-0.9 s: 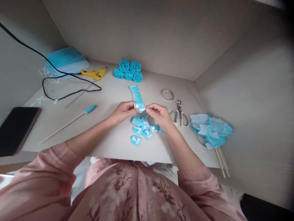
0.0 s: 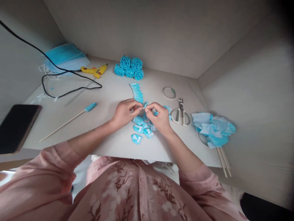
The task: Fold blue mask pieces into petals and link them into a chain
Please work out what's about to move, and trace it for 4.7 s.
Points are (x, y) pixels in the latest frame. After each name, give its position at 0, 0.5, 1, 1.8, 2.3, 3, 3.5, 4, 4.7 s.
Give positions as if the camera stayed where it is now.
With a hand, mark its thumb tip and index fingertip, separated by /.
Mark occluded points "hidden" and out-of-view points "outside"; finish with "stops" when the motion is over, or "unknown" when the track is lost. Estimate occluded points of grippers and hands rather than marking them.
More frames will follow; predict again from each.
folded blue mask petal: (146, 106) (147, 106) (147, 106) (147, 106) (144, 104) (154, 94) (153, 94) (154, 95) (147, 101)
small white tape backing strip: hidden hidden hidden hidden (142, 107) (100, 72) (62, 91) hidden hidden
left hand: (141, 108)/(142, 109) (140, 110)/(142, 111) (141, 109)/(142, 111) (141, 109)/(142, 111) (140, 108)/(140, 108) (93, 76)/(95, 77) (56, 90)/(55, 94) unknown
right hand: (147, 109)/(146, 112) (146, 110)/(145, 114) (146, 110)/(146, 114) (146, 110)/(145, 114) (148, 108)/(147, 111) (159, 100)/(158, 101) (158, 100)/(158, 102) (158, 100)/(157, 102) (155, 102)/(151, 103)

